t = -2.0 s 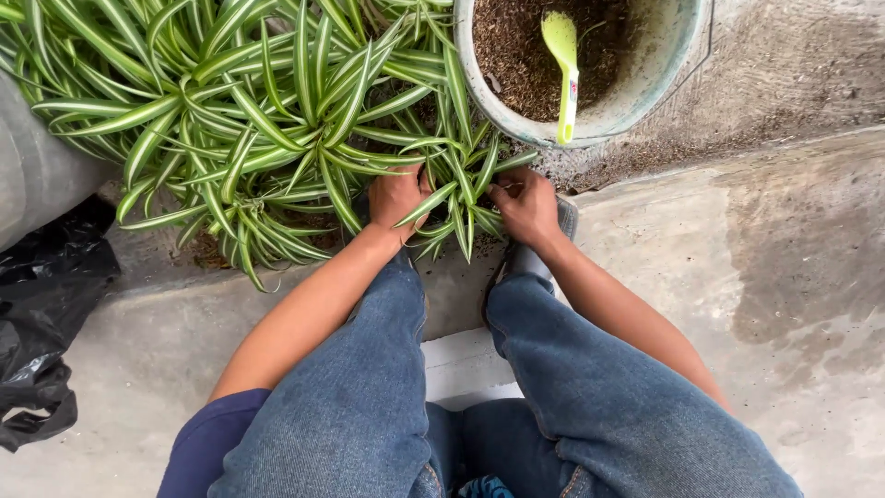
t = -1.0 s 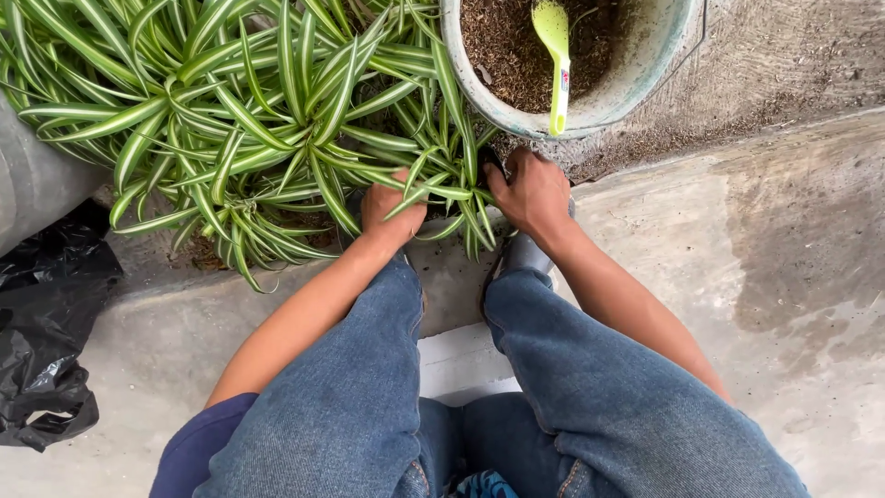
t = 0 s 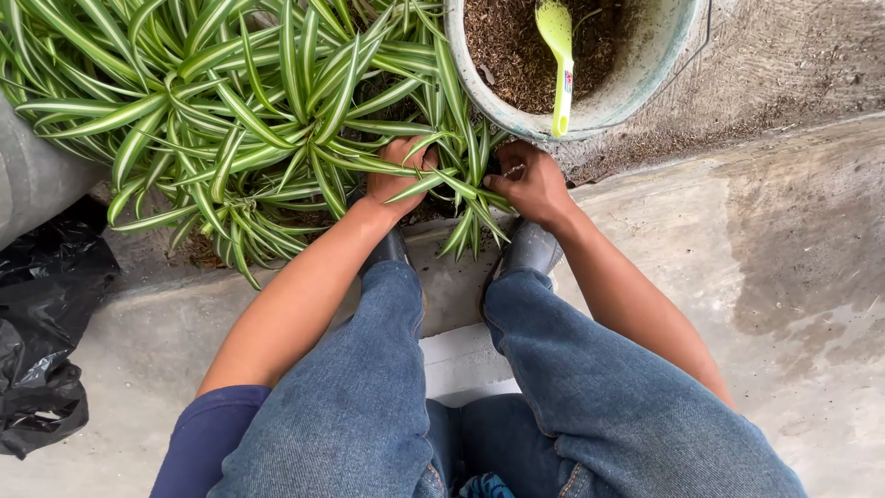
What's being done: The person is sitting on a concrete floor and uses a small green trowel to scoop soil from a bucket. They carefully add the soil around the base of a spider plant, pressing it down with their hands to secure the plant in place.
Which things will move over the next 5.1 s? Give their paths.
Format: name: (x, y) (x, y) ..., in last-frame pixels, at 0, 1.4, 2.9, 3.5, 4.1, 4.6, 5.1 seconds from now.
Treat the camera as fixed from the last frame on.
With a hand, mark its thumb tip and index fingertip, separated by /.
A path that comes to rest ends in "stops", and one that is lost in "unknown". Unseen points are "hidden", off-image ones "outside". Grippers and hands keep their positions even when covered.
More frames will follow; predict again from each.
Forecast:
small green plastic trowel: (563, 58) (563, 58) (595, 3) (572, 40) (503, 134) (470, 162) (465, 164)
small spider plant in black grow bag: (467, 188) (471, 184) (456, 187) (459, 184) (458, 192) (451, 193) (450, 192)
left hand: (432, 154)/(433, 148) (422, 203)/(411, 185) (451, 256)/(461, 206) (449, 255)/(462, 208) (444, 263)/(465, 214) stops
right hand: (492, 179)/(498, 165) (487, 170)/(492, 167) outside/(609, 35) (571, 35)/(578, 55) (515, 136)/(510, 125) (491, 164)/(478, 156) (487, 166)/(479, 165)

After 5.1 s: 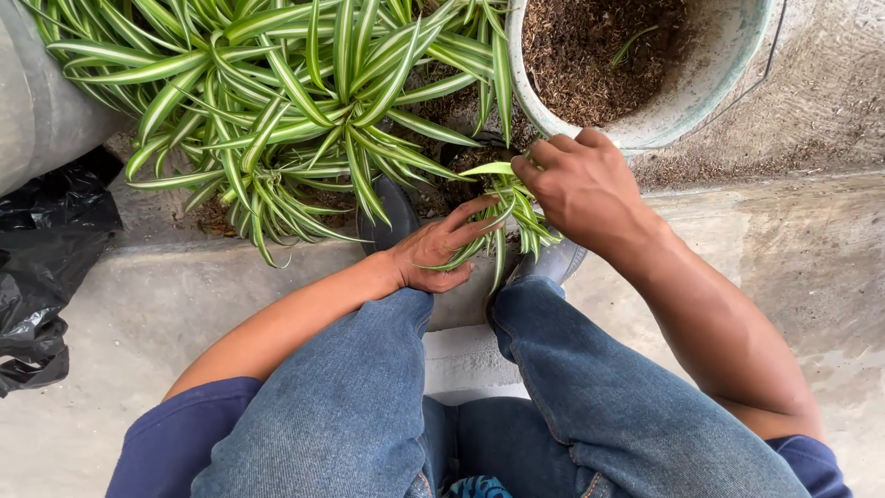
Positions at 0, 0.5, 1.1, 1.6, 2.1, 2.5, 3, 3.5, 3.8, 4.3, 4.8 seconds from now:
small green plastic trowel: (509, 167) (503, 177) (505, 161) (666, 62) outside (625, 44) (609, 82) (599, 115) (528, 154) (513, 166) (500, 162)
right hand: (536, 172)/(524, 170) (525, 178)/(526, 187) (527, 170)/(528, 173) (687, 75)/(680, 83) (674, 11)/(660, 17) (638, 44)/(641, 68) (622, 63)/(623, 96) (610, 113)/(599, 109) (540, 163)/(539, 151) (528, 169)/(528, 164) (525, 161)/(519, 162)

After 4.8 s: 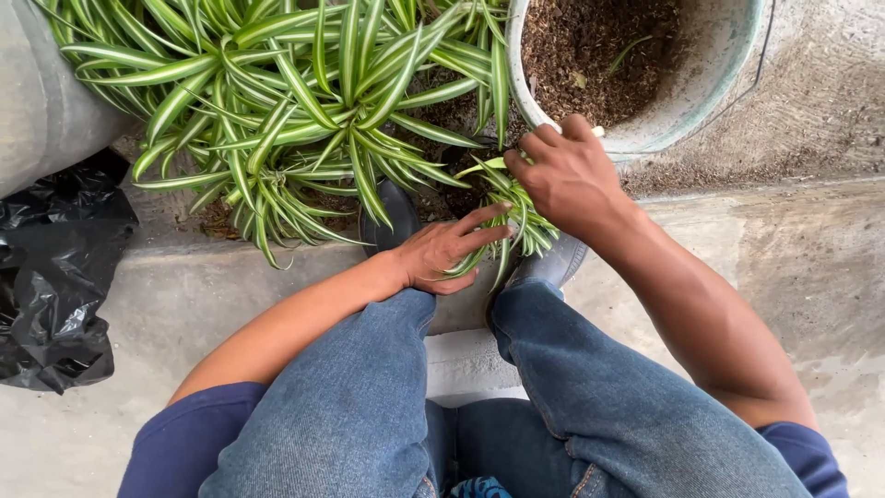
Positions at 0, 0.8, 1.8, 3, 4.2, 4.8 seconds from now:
small green plastic trowel: (502, 163) (510, 160) (492, 166) (510, 176) (582, 140) (644, 38)
small spider plant in black grow bag: (495, 194) (489, 195) (483, 195) (482, 199) (489, 190) (479, 178)
left hand: (474, 265)/(517, 226) (440, 194)/(443, 181) (443, 201)/(440, 216) (454, 215)/(451, 219) (442, 192)/(440, 169) (430, 179)/(432, 179)
right hand: (527, 161)/(520, 163) (533, 164)/(530, 165) (519, 171)/(509, 173) (507, 182)/(510, 188) (605, 151)/(597, 141) (666, 35)/(659, 48)

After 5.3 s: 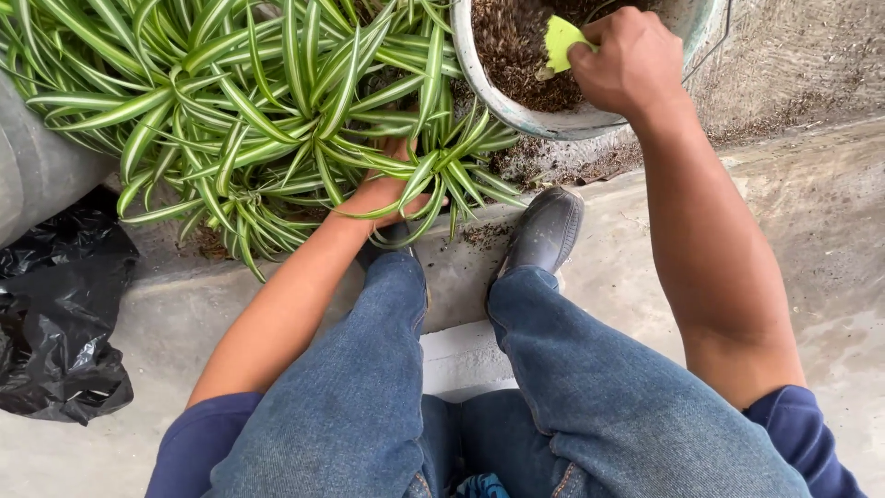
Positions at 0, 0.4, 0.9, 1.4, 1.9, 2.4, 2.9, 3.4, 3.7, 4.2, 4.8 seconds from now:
small green plastic trowel: (573, 47) (597, 64) (635, 115) (569, 200) (513, 159) (494, 176) (487, 178) (470, 154) (470, 152) (490, 190) (492, 191)
small spider plant in black grow bag: (442, 163) (449, 166) (442, 164) (435, 172) (430, 177) (426, 175) (425, 175) (426, 173) (427, 173) (421, 174) (422, 165)
left hand: (445, 205)/(424, 123) (452, 155)/(459, 114) (468, 162)/(453, 95) (453, 175)/(446, 152) (440, 174)/(437, 141) (431, 170)/(425, 123) (436, 185)/(429, 125) (436, 174)/(434, 130) (427, 164)/(428, 124) (434, 166)/(409, 111) (425, 149)/(416, 107)
right hand: (586, 52)/(603, 76) (609, 75)/(624, 105) (642, 119)/(633, 155) (579, 203)/(577, 192) (522, 179)/(526, 156) (510, 212)/(504, 181) (506, 205)/(497, 185) (490, 180)/(492, 174) (490, 180)/(489, 169) (503, 194)/(504, 179) (503, 202)/(531, 223)

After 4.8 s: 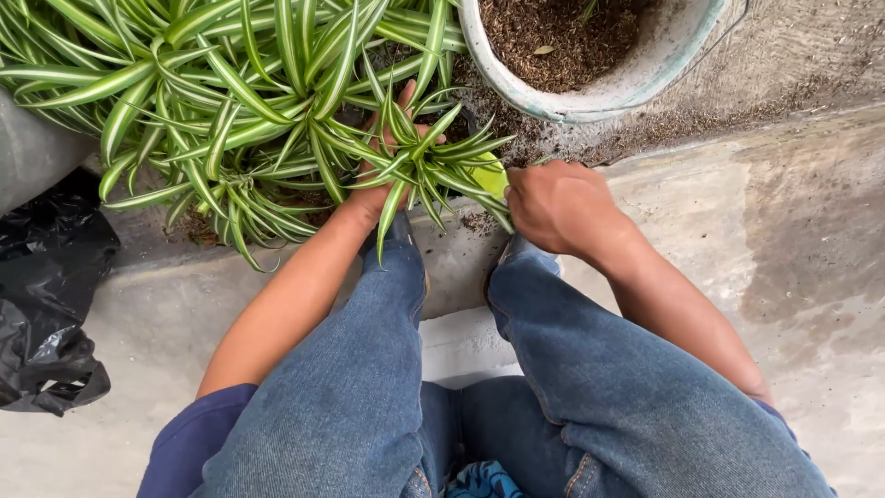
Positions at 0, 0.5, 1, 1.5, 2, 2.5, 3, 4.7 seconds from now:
small green plastic trowel: (495, 180) (494, 154) (478, 145) (484, 155) (496, 182) (589, 156) (564, 25) (564, 25)
small spider plant in black grow bag: (420, 152) (425, 160) (423, 158) (427, 157) (429, 161) (431, 150) (432, 144) (460, 102)
left hand: (423, 136)/(413, 91) (427, 185)/(406, 128) (412, 174)/(404, 155) (415, 174)/(411, 136) (419, 198)/(420, 160) (396, 187)/(395, 166) (395, 160)/(393, 137) (397, 106)/(452, 120)
right hand: (506, 191)/(535, 212) (509, 173)/(513, 168) (499, 168)/(495, 156) (504, 176)/(494, 150) (509, 199)/(508, 179) (598, 171)/(587, 152) (499, 175)/(490, 152) (573, 21)/(552, 22)

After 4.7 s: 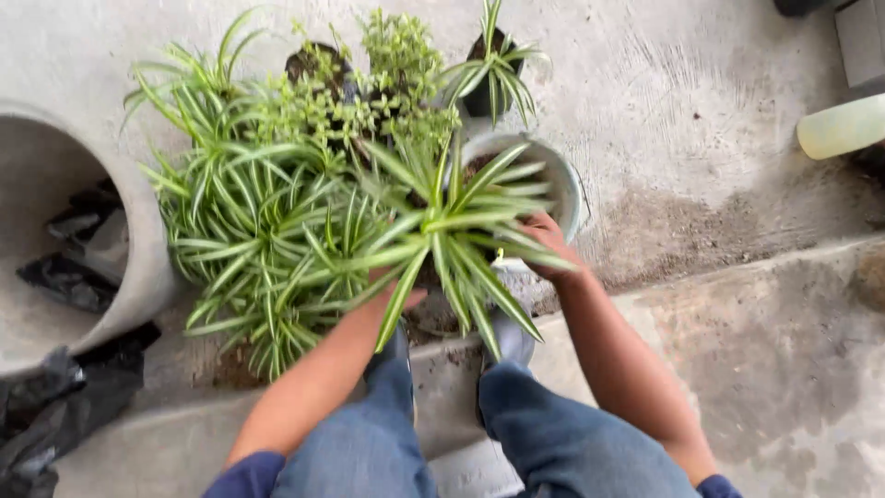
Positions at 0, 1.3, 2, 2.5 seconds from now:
small green plastic trowel: (499, 257) (516, 219) (561, 204) (553, 260)
small spider plant in black grow bag: (442, 232) (418, 244) (412, 233) (415, 218)
left hand: (411, 229)/(438, 237) (389, 245)/(424, 237) (369, 237)/(410, 218) (374, 227)/(417, 222)
right hand: (498, 200)/(489, 200) (520, 223)/(528, 231) (564, 206)/(569, 218) (559, 252)/(562, 250)

